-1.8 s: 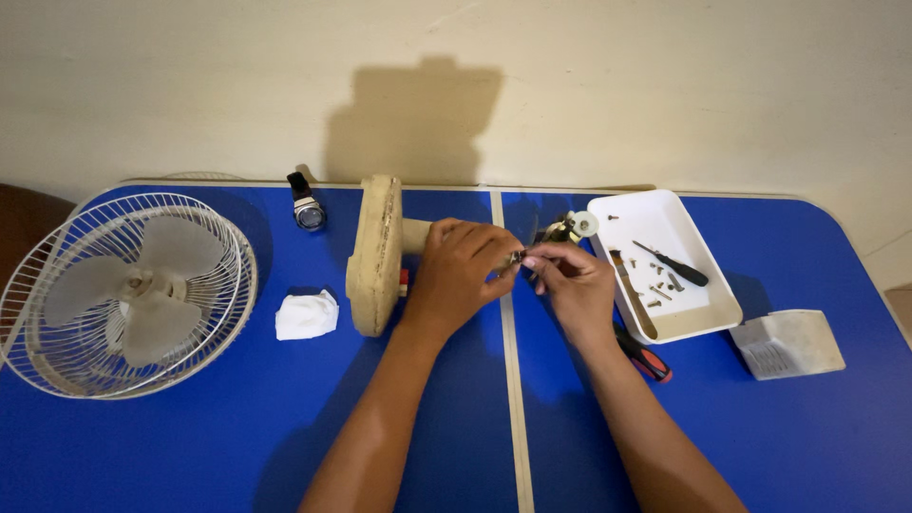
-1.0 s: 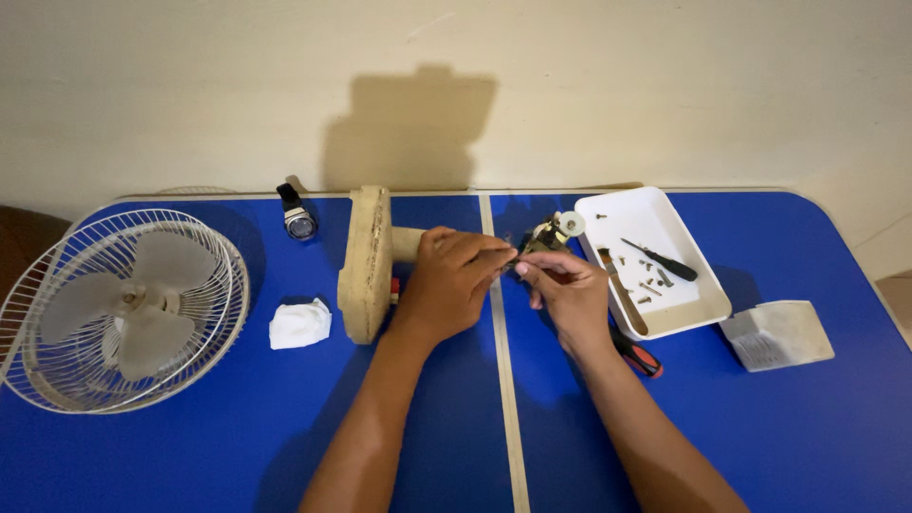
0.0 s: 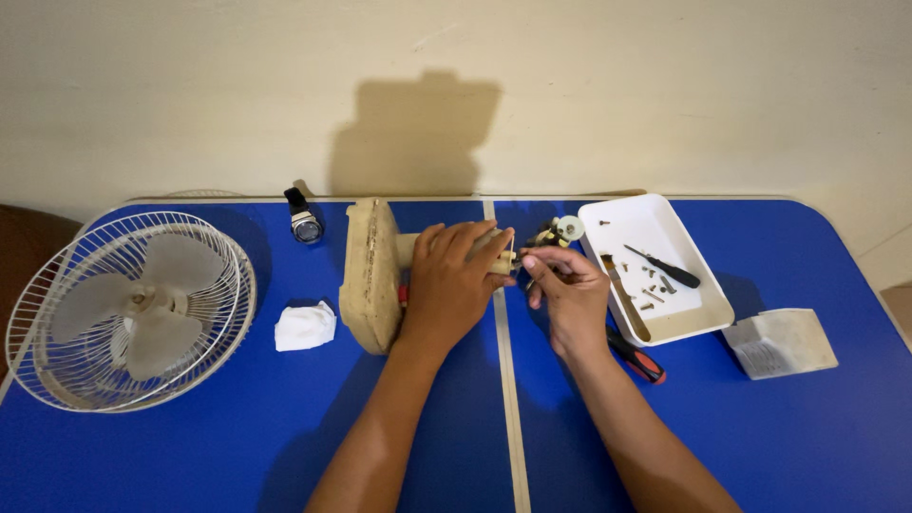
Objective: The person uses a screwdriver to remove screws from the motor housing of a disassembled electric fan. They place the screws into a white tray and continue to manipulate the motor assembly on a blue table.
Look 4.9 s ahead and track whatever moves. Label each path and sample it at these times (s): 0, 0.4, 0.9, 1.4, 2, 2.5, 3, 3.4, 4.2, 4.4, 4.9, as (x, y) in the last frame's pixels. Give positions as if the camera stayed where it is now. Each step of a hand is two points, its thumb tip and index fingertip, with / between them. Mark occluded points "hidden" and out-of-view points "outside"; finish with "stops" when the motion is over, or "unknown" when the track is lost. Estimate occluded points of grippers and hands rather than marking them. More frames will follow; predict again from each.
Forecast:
small dark screw: (519, 261) (516, 261) (514, 261) (519, 260) (537, 262) (523, 271) (522, 269) (521, 267) (519, 261) stops

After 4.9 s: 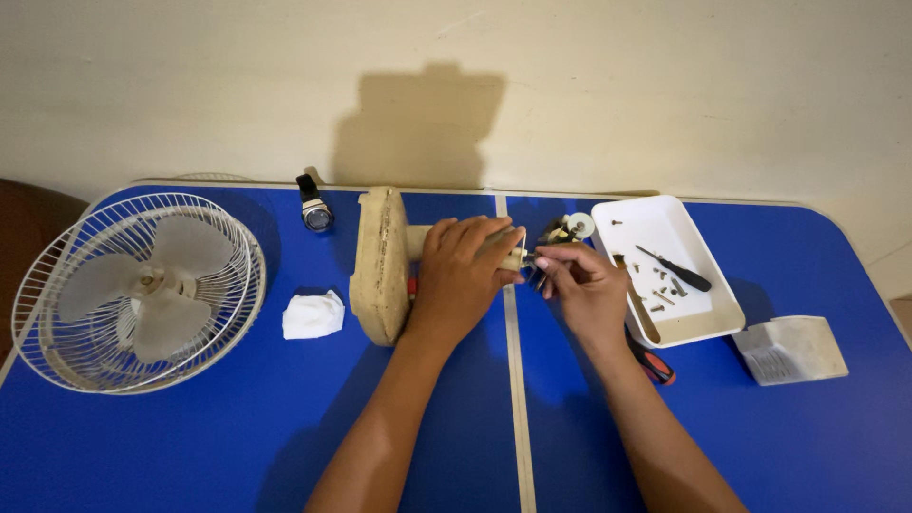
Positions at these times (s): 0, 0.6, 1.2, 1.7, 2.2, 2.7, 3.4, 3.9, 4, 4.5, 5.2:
left hand: (523, 282)/(519, 230) (522, 283)/(519, 230) (520, 281)/(518, 231) (519, 281)/(520, 229) (521, 281)/(519, 230) (523, 284)/(520, 232) (532, 271)/(526, 262) (531, 265)/(528, 258) (529, 267)/(527, 257) (521, 279)/(518, 240) (519, 274)/(514, 234)
right hand: (541, 258)/(540, 251) (536, 254)/(541, 263) (532, 261)/(534, 256) (529, 263)/(534, 262) (529, 266)/(533, 259) (539, 260)/(544, 254) (549, 273)/(549, 267) (542, 265)/(543, 255) (544, 263)/(543, 254) stops

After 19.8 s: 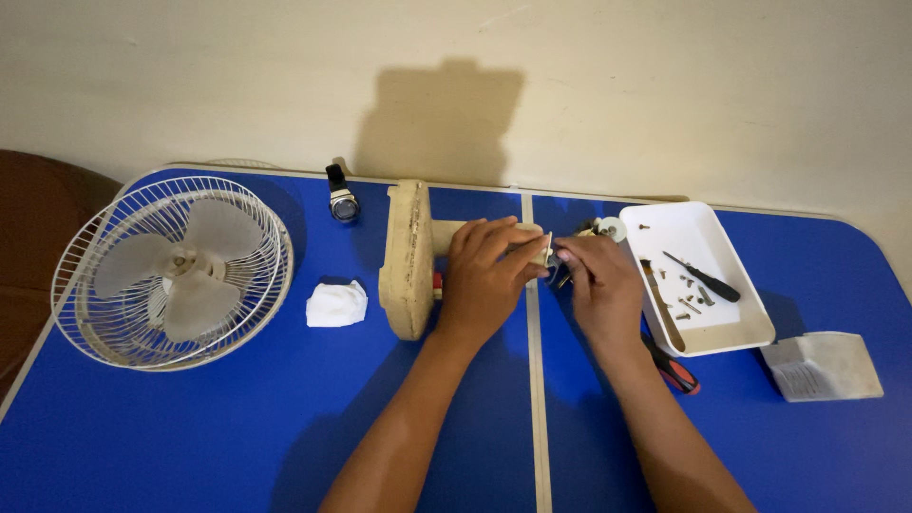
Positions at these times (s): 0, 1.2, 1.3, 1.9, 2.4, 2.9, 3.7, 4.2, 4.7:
small dark screw: (556, 251) (554, 254) (555, 255) (555, 256) (564, 257) (571, 271) (562, 261) stops
red and black handled screwdriver: (664, 363) (664, 363) (664, 363) (664, 363) (664, 363) (664, 363) (672, 348) (668, 298) (665, 296)
left hand: (547, 271)/(544, 241) (547, 272)/(544, 241) (546, 273)/(544, 242) (547, 273)/(545, 242) (552, 271)/(554, 241) (571, 278)/(565, 268) (556, 265)/(557, 254) stops
right hand: (565, 251)/(562, 241) (565, 253)/(567, 247) (564, 252)/(567, 247) (562, 256)/(566, 252) (571, 257)/(573, 251) (574, 269)/(571, 265) (621, 325)/(612, 314) (636, 292)/(623, 275) (635, 292)/(623, 277)

